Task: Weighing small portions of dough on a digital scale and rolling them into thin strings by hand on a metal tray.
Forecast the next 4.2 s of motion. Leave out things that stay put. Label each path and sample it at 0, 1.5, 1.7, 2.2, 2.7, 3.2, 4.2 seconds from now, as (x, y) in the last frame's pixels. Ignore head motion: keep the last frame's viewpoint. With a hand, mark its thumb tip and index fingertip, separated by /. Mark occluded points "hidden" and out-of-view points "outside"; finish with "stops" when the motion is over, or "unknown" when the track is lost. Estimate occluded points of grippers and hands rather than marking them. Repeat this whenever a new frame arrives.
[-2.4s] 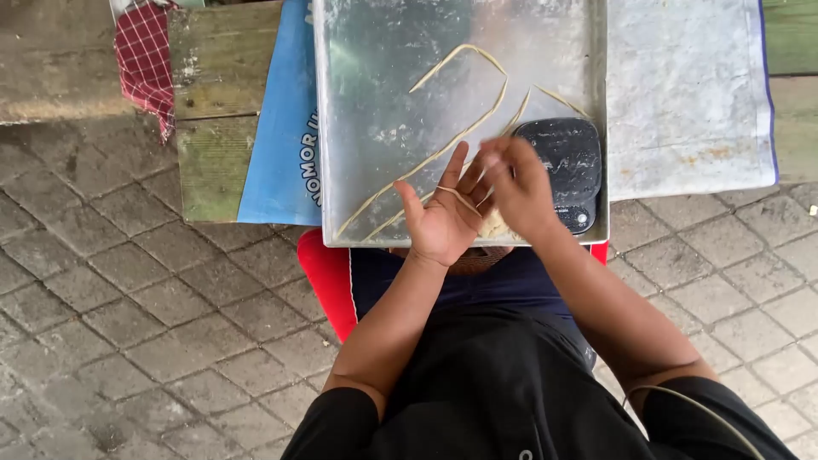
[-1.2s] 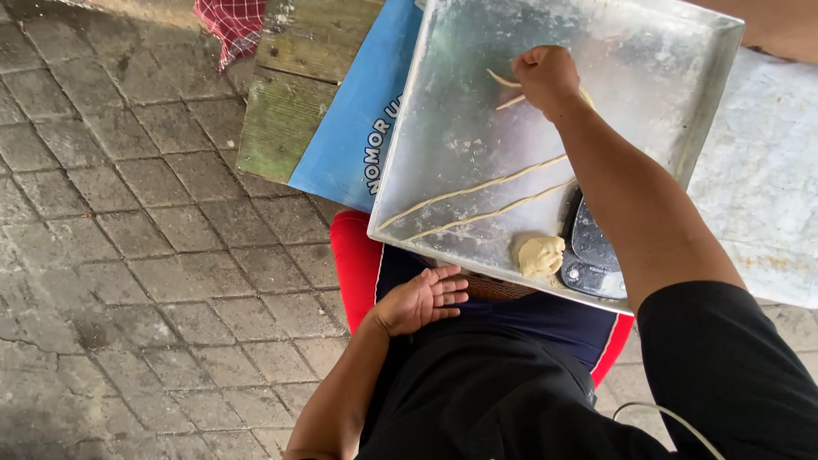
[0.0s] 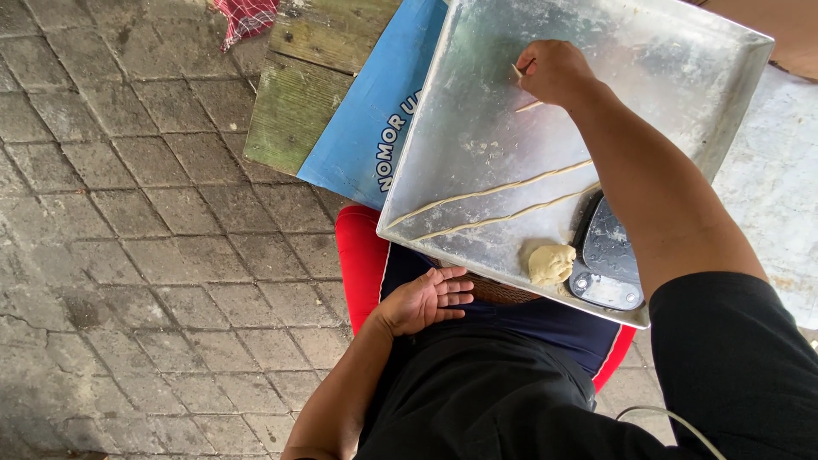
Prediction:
short thin dough string: (516, 70) (522, 83) stops
left hand: (436, 269)/(466, 272) (429, 267)/(463, 271) (429, 268)/(462, 270) (434, 266)/(465, 271) (447, 270)/(473, 282) (451, 274)/(477, 286) (540, 275)/(582, 236)
right hand: (520, 82)/(519, 69) (545, 78)/(529, 73) (547, 79)/(531, 71) (569, 184)/(561, 182) (560, 264)/(557, 250) (577, 256)/(576, 242) (578, 341)/(602, 256)

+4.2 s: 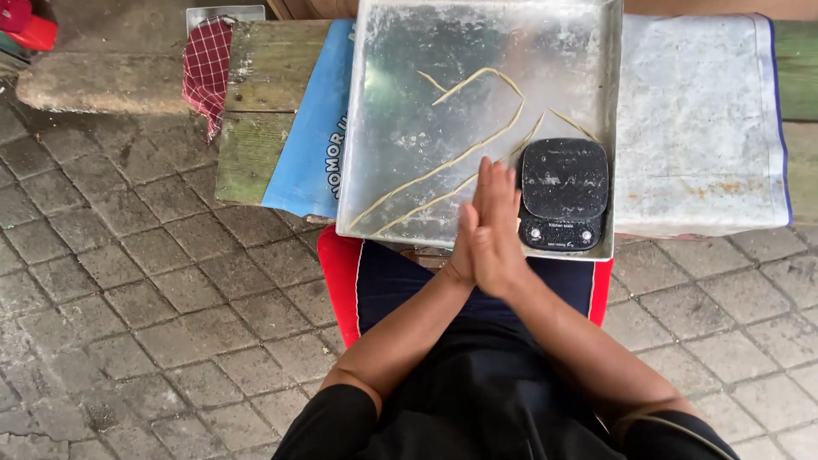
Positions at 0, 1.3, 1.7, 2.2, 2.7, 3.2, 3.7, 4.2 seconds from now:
short thin dough string: hidden hidden (476, 216) (470, 224) (464, 231) (444, 217) (424, 204) (429, 202)
left hand: (459, 208)/(495, 173) (420, 205)/(494, 157) (390, 195)/(477, 157) (425, 204)/(479, 160) (399, 189)/(477, 159) (387, 194)/(453, 149) (361, 180)/(426, 135) (371, 177)/(437, 136)
right hand: (481, 233)/(496, 170) (467, 187)/(514, 114) (535, 174)/(525, 100) (469, 164)/(498, 127) (478, 160)/(525, 103) (395, 191)/(451, 134) (463, 167)/(466, 143) (418, 207)/(424, 175)

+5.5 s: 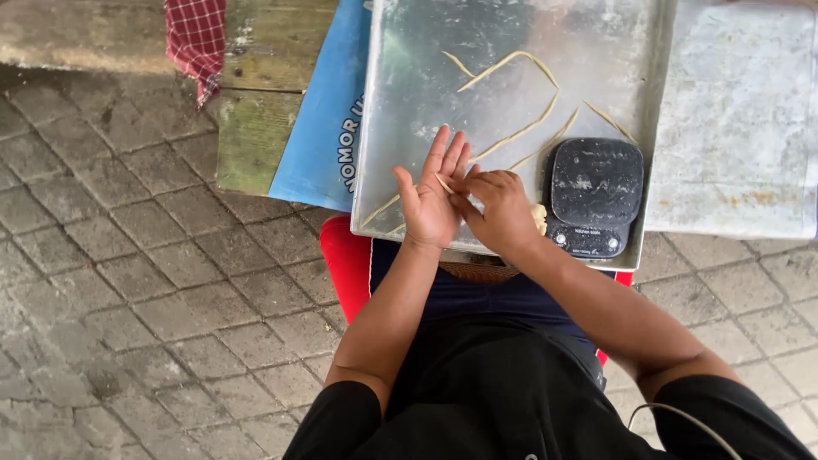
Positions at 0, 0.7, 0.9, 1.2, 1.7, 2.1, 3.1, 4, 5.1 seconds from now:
short thin dough string: (445, 185) (417, 80) (423, 93) (426, 83) (427, 80) (433, 64) (437, 57) (428, 56) (431, 53)
left hand: (391, 170)/(445, 129) (414, 95)/(416, 83) (414, 95)/(421, 81) (421, 73)/(418, 77) (417, 76)/(417, 76) (426, 57)/(421, 59) (428, 48)/(430, 54) (411, 68)/(406, 64) (540, 235)/(528, 192)
right hand: (451, 198)/(455, 189) (545, 187)/(541, 176) (588, 257)/(587, 250) (572, 279)/(571, 271) (561, 272)/(569, 277) (564, 272)/(570, 275) (565, 274)/(562, 261) (567, 272)/(574, 275) (543, 205)/(544, 208)

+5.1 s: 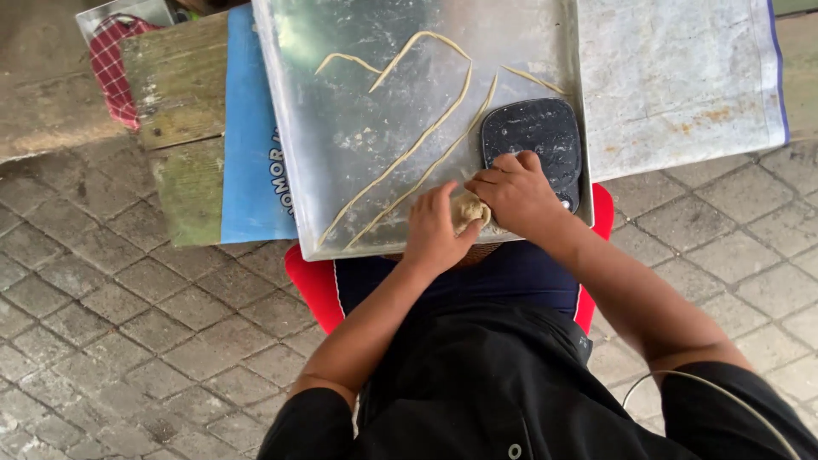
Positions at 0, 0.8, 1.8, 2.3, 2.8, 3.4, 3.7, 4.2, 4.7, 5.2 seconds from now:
left hand: (479, 220)/(456, 181) (480, 214)/(466, 193) (473, 218)/(462, 193) (472, 217)/(461, 194) (480, 223)/(454, 187) (475, 268)/(475, 184) (404, 213)/(447, 156) (408, 249)/(440, 178) (378, 248)/(450, 184) (412, 221)/(407, 176)
right hand: (476, 189)/(478, 191) (487, 196)/(486, 192) (516, 160)/(519, 164) (487, 192)/(482, 193) (503, 170)/(502, 164) (489, 233)/(475, 170) (493, 308)/(465, 193) (455, 329)/(449, 208) (492, 217)/(511, 145) (449, 302)/(455, 206)

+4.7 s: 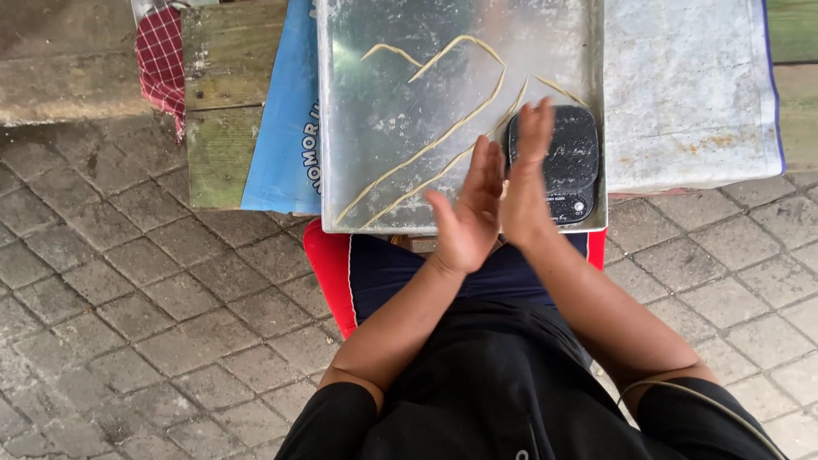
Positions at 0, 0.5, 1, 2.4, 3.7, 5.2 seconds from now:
short thin dough string: hidden hidden hidden (430, 201) (375, 80) (356, 70)
left hand: (419, 195)/(492, 145) (448, 184)/(445, 146) (461, 179)/(461, 144) (367, 188)/(421, 143) (365, 81)/(362, 85) (347, 79)/(338, 77)
right hand: (540, 156)/(557, 104) (493, 233)/(501, 154) (483, 208)/(529, 156) (440, 206)/(440, 197) (550, 250)/(547, 243) (538, 253)/(534, 245)

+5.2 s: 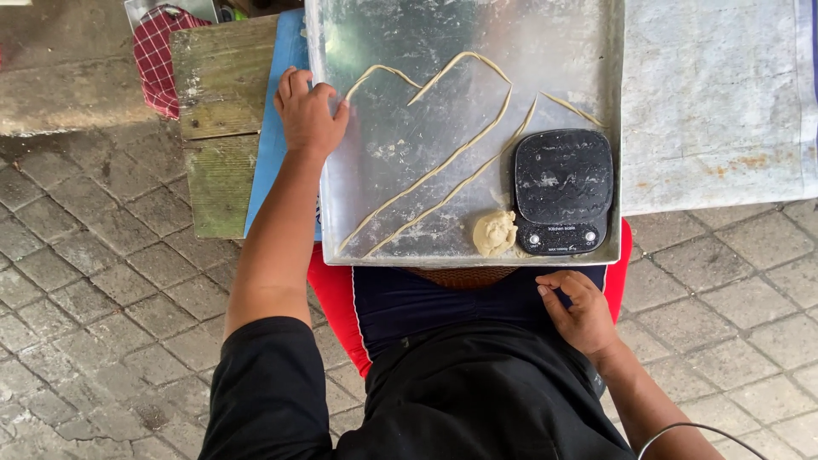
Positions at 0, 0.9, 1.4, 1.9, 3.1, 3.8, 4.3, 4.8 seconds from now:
left hand: (341, 101)/(332, 100) (341, 93)/(339, 101) (341, 91)/(341, 94) (306, 97)/(319, 87) (323, 110)/(327, 106) (334, 102)/(333, 103) (311, 115)/(320, 102) (316, 118)/(314, 102)

